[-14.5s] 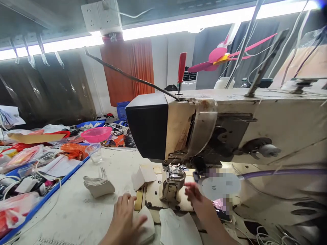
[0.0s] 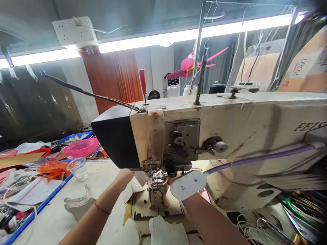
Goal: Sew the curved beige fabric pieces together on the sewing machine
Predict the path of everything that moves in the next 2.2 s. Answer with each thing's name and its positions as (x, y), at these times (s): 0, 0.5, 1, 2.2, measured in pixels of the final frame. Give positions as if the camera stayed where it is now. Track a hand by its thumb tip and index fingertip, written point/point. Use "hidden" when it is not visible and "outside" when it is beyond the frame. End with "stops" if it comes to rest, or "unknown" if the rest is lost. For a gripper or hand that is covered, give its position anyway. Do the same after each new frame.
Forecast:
sewn beige fabric piece: (140, 178) (126, 180) (132, 187) (132, 187)
curved beige fabric piece: (168, 233) (168, 233) (168, 233) (179, 226)
small rounded beige fabric piece: (131, 234) (131, 234) (131, 234) outside
left hand: (139, 162)/(137, 157) (128, 170)/(127, 175) (128, 223)/(124, 203) outside/(142, 223)

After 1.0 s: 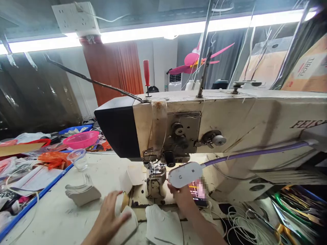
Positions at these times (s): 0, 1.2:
curved beige fabric piece: (163, 224) (174, 211)
small rounded beige fabric piece: (126, 225) (138, 227)
left hand: (126, 208)/(122, 191) outside/(139, 208)

